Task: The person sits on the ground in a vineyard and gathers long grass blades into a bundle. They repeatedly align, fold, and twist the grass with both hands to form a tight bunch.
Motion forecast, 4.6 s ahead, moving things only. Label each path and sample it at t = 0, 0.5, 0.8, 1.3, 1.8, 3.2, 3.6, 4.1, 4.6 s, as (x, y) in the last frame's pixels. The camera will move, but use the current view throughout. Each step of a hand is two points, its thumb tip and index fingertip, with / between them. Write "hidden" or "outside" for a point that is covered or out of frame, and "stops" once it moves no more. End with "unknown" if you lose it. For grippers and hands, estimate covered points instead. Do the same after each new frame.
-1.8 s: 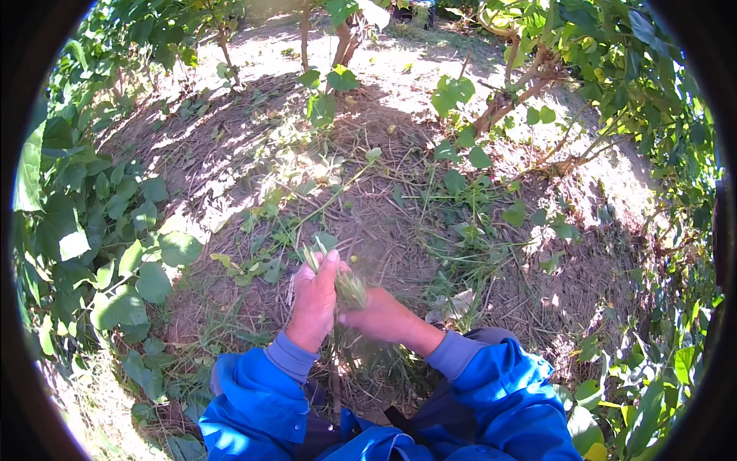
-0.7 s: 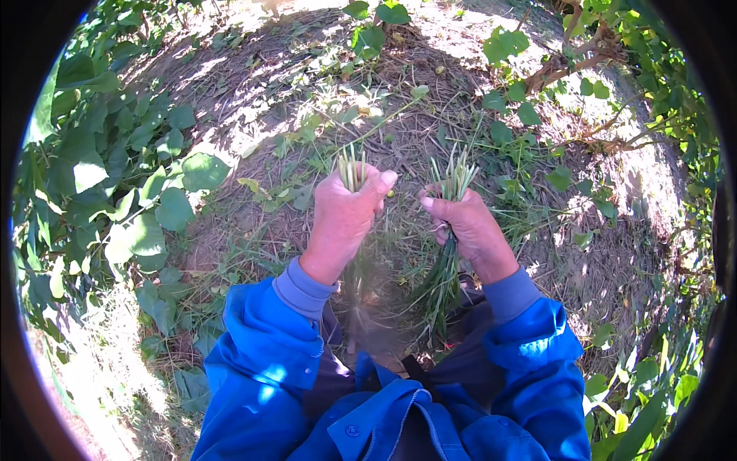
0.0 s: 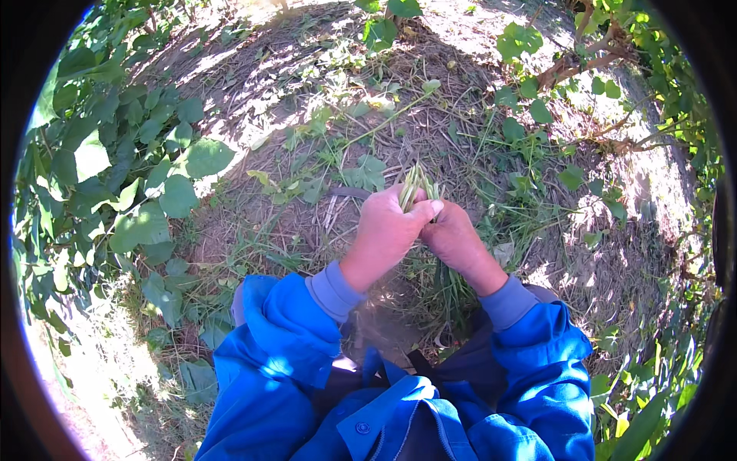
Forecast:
bundle of long green grass: (401, 219) (391, 236) (389, 240) (383, 234) (324, 207) (331, 211) (344, 213) (353, 220) (360, 224)
bundle of long green grass: (440, 254) (444, 260) (446, 258) (449, 252) (479, 244) (512, 224) (510, 228) (509, 226) (502, 231)
left hand: (433, 205)/(425, 205) (425, 196)/(419, 202) (420, 191)/(414, 200) (407, 182)/(402, 188) (287, 130)/(286, 138) (315, 132)/(313, 137) (346, 148)/(347, 145) (354, 148)/(358, 147) (369, 159)/(374, 156)
right hand: (408, 226)/(409, 206) (406, 232)/(410, 223) (411, 229)/(415, 222) (418, 218)/(416, 212) (468, 182)/(473, 181) (538, 150)/(540, 163) (522, 154)/(525, 163) (517, 157)/(519, 158) (502, 163)/(502, 163)

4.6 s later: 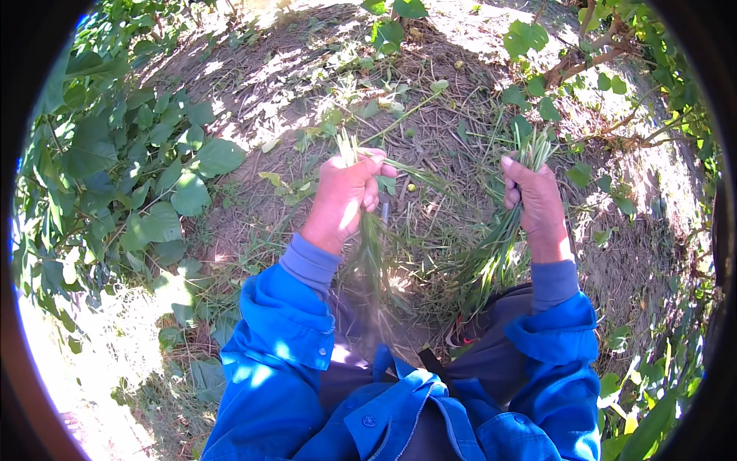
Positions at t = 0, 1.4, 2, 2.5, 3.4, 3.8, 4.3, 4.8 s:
bundle of long green grass: (368, 221) (390, 237) (390, 237) (372, 235) (389, 233) (388, 243) (389, 244) (377, 239)
bundle of long green grass: (509, 227) (463, 245) (465, 244) (466, 243) (449, 261) (447, 257) stops
left hand: (376, 158)/(381, 156) (416, 184)/(418, 191) (412, 186)/(410, 192) (373, 160)/(371, 156) (418, 187)/(421, 191) (416, 186)/(417, 188) (414, 181)/(415, 187) (402, 174)/(400, 180)
right hand: (507, 159)/(508, 159) (446, 193)/(452, 184) (450, 188)/(457, 181) (450, 191)/(456, 181) (414, 225)/(411, 212) (417, 223)/(413, 205) (423, 220)/(417, 209) (430, 204)/(426, 200)

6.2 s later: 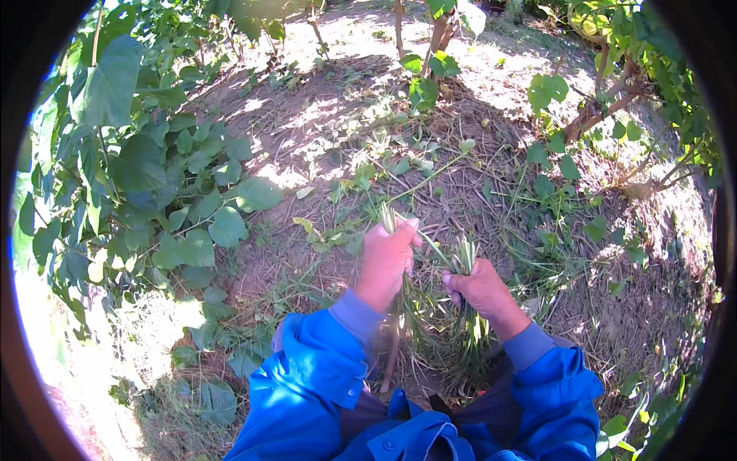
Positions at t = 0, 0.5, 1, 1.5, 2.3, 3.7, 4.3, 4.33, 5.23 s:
bundle of long green grass: (404, 288) (408, 286) (411, 280) (396, 261) (329, 235) (421, 301) (418, 294) (414, 294) (375, 262)
bundle of long green grass: (470, 313) (469, 317) (466, 318) (464, 318) (510, 286) (480, 304) (473, 313) (473, 313) (475, 302)
left hand: (413, 222)/(410, 231) (410, 214)/(414, 225) (405, 214)/(412, 223) (370, 195)/(378, 205) (272, 184)/(282, 190) (449, 241)/(445, 244) (441, 231)/(437, 242) (434, 226)/(430, 237) (353, 188)/(359, 200)
right hand: (445, 277)/(447, 281) (443, 285)/(444, 287) (440, 289)/(441, 289) (438, 291)/(440, 292) (505, 240)/(504, 233) (459, 265)/(459, 267) (450, 277)/(450, 277) (449, 276)/(450, 277) (453, 271)/(456, 275)

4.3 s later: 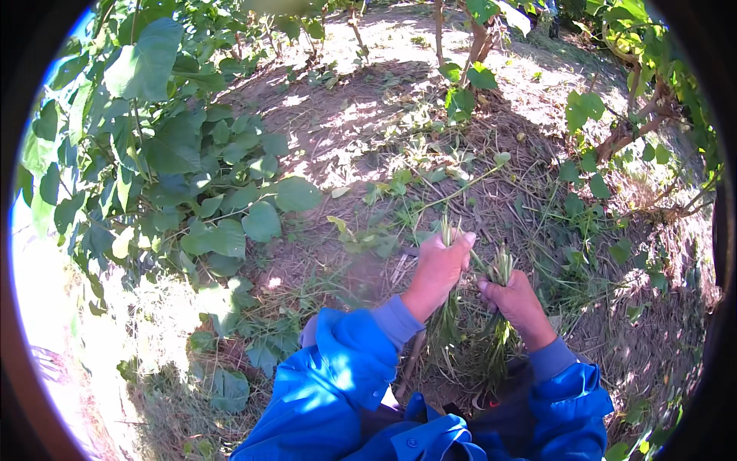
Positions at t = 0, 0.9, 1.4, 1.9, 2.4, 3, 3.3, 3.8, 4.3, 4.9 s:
bundle of long green grass: (447, 300) (412, 265) (414, 255) (415, 253) (386, 247) (421, 280) (442, 301) (437, 302) (431, 298) (414, 277)
bundle of long green grass: (500, 323) (503, 312) (499, 315) (498, 315) (523, 299) (522, 296) (508, 305) (495, 317) (495, 312) (500, 313)
left hand: (472, 235)/(467, 245) (396, 191)/(400, 204) (387, 188)/(395, 199) (383, 187)/(393, 200) (349, 178)/(356, 191) (435, 211)/(426, 222) (479, 249)/(474, 251) (483, 259)/(485, 259) (462, 238)/(461, 240) (415, 204)/(415, 211)
right hand: (481, 285)/(481, 286) (485, 281)/(487, 285) (480, 283)/(480, 284) (479, 286)/(481, 289) (508, 263)/(507, 261) (515, 251)/(515, 249) (496, 266)/(494, 263) (474, 289)/(468, 286) (474, 286)/(471, 283) (474, 288)/(475, 284)

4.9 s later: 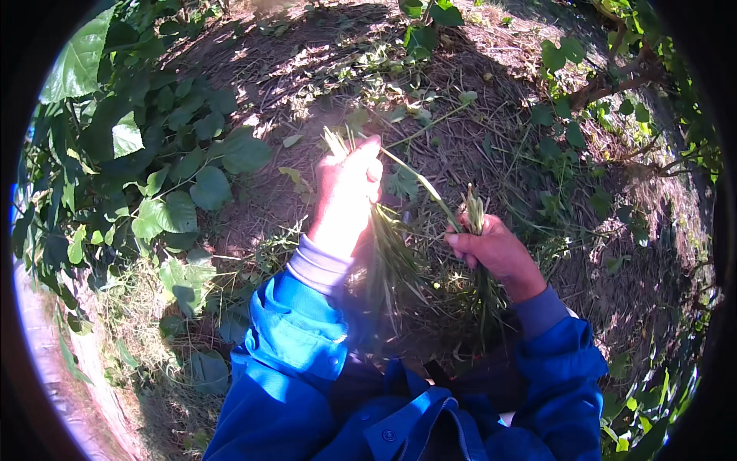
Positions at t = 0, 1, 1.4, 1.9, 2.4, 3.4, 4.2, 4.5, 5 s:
bundle of long green grass: (379, 230) (381, 229) (340, 199) (307, 182) (289, 182) (312, 186) (297, 203) stops
bundle of long green grass: (481, 267) (482, 277) (505, 261) (534, 250) (552, 247) (544, 250) (554, 242) (557, 243) (562, 242)
left hand: (374, 143)/(374, 152) (359, 134)/(370, 155) (265, 122)/(285, 131) (215, 135)/(240, 137) (200, 143)/(219, 143) (233, 117)/(248, 125) (265, 119)/(274, 129) stops
right hand: (449, 239)/(450, 233) (445, 246)/(446, 245) (478, 218)/(482, 220) (510, 203)/(514, 205) (545, 191)/(544, 194) (532, 194)/(533, 195) (557, 183)/(558, 182) (569, 182)/(569, 179) (585, 180)/(584, 180)

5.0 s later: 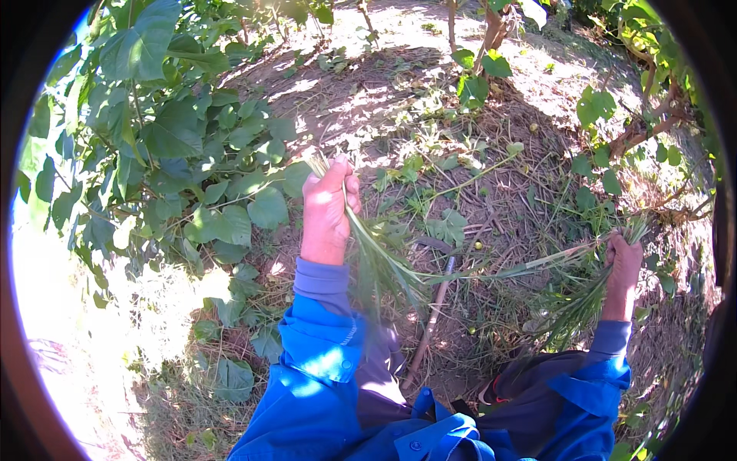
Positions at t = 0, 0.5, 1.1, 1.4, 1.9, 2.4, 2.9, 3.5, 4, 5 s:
bundle of long green grass: (364, 239) (364, 238) (357, 233) (350, 231) (368, 233) (468, 295) (466, 303) (445, 280) (426, 264) (453, 285)
bundle of long green grass: (592, 290) (594, 291) (600, 283) (600, 279) (583, 279) (543, 295) (521, 304) stops
left hand: (340, 156)/(345, 169) (323, 156)/(329, 168) (290, 160)/(299, 172) (286, 163)/(293, 173) (313, 157)/(320, 169) (507, 250)/(498, 254) (508, 258)/(507, 262) (462, 212)/(462, 214) (428, 185)/(428, 191) (473, 215)/(469, 224)
right hand: (616, 231)/(615, 231) (622, 230)/(620, 236) (638, 235)/(636, 241) (640, 232)/(638, 235) (621, 226)/(617, 222) (539, 251)/(535, 238) (499, 275)/(495, 269) (499, 279)/(493, 269) (510, 268)/(507, 257) (496, 279)/(496, 281)

